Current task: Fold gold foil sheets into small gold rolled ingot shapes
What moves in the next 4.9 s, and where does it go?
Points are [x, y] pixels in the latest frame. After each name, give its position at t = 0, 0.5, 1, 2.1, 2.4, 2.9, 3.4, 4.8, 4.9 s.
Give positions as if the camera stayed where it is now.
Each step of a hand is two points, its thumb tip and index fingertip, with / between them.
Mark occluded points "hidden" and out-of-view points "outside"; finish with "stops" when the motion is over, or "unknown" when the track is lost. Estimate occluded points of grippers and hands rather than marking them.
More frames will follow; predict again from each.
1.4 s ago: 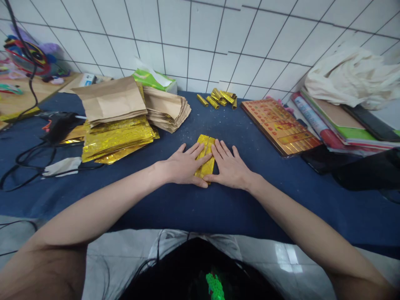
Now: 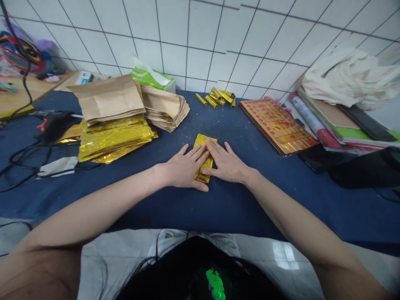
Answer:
left hand: [208, 191]/[211, 153] [208, 192]/[214, 154] [194, 223]/[203, 175] [202, 175]/[204, 171] [199, 174]/[200, 176] [201, 174]/[209, 167] stops
right hand: [201, 172]/[204, 142] [198, 164]/[199, 140] unknown

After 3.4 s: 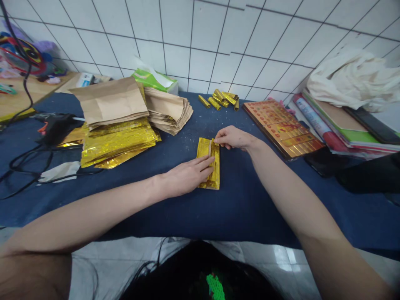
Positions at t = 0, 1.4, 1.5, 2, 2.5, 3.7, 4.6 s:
left hand: [205, 177]/[214, 170] [206, 180]/[212, 169] [207, 180]/[212, 168] [208, 220]/[211, 174] [207, 245]/[215, 189] [206, 242]/[213, 188] [209, 244]/[214, 190]
right hand: [213, 142]/[217, 145] [213, 144]/[216, 145] [214, 140]/[215, 141] [200, 167]/[194, 148] [203, 161]/[193, 146] [201, 173]/[196, 145] [192, 165]/[188, 145]

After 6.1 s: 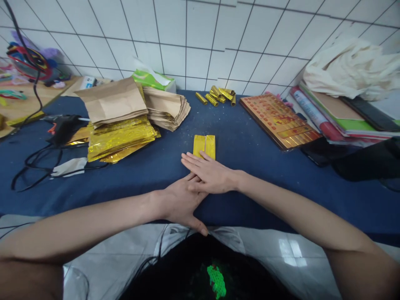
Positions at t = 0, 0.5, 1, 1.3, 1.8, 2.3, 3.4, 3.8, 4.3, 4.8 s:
right hand: [187, 186]/[180, 158] [193, 137]/[191, 126] [207, 140]/[212, 141] [208, 138]/[212, 141] [211, 132]/[210, 134] [195, 161]/[191, 141] [195, 151]/[190, 135] [218, 164]/[210, 164] [218, 173]/[211, 174] [218, 176]/[210, 175]

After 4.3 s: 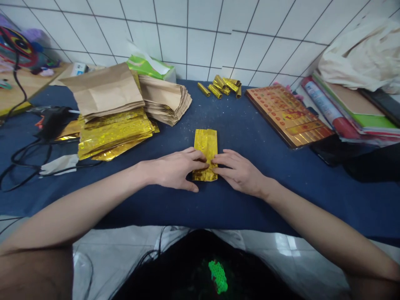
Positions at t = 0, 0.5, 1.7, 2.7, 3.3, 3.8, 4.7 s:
left hand: [199, 190]/[211, 168] [198, 190]/[209, 172] [200, 164]/[200, 164] [198, 164]/[204, 150] [199, 164]/[209, 159] [203, 169]/[208, 159] [202, 170]/[209, 159]
right hand: [221, 173]/[213, 173] [220, 175]/[212, 174] [217, 162]/[215, 163] [216, 161]/[216, 159] [216, 162]/[216, 158] [218, 161]/[216, 158] [206, 195]/[209, 169]

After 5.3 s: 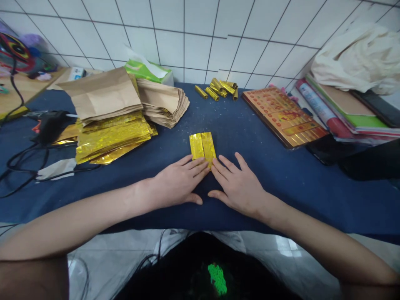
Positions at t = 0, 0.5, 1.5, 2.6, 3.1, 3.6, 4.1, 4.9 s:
folded gold foil sheet: [203, 152] [201, 152] [192, 159] [194, 163] [198, 171] [195, 171] [203, 167] [203, 167]
left hand: [202, 203]/[210, 169] [198, 207]/[199, 178] [206, 222]/[215, 178] [196, 172]/[198, 159] [200, 174]/[194, 163] [196, 170]/[192, 163] [186, 167]/[203, 163] [189, 193]/[204, 164]
right hand: [208, 191]/[209, 167] [210, 189]/[208, 167] [212, 177]/[208, 158] [212, 159]/[201, 152] [210, 159]/[204, 153] [210, 170]/[201, 162] [212, 165]/[208, 155] [219, 194]/[207, 155]

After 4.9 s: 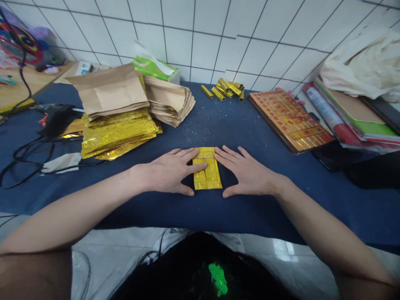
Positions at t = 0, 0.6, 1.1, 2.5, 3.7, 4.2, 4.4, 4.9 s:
left hand: [192, 193]/[208, 165] [194, 192]/[208, 165] [203, 175]/[205, 168] [202, 177]/[211, 167] [197, 191]/[211, 172] stops
right hand: [222, 196]/[212, 155] [219, 177]/[212, 178] [215, 163]/[213, 166] [218, 162]/[217, 165] [216, 164]/[209, 164] [217, 163]/[214, 159] [217, 162]/[217, 163] [217, 164]/[212, 166]

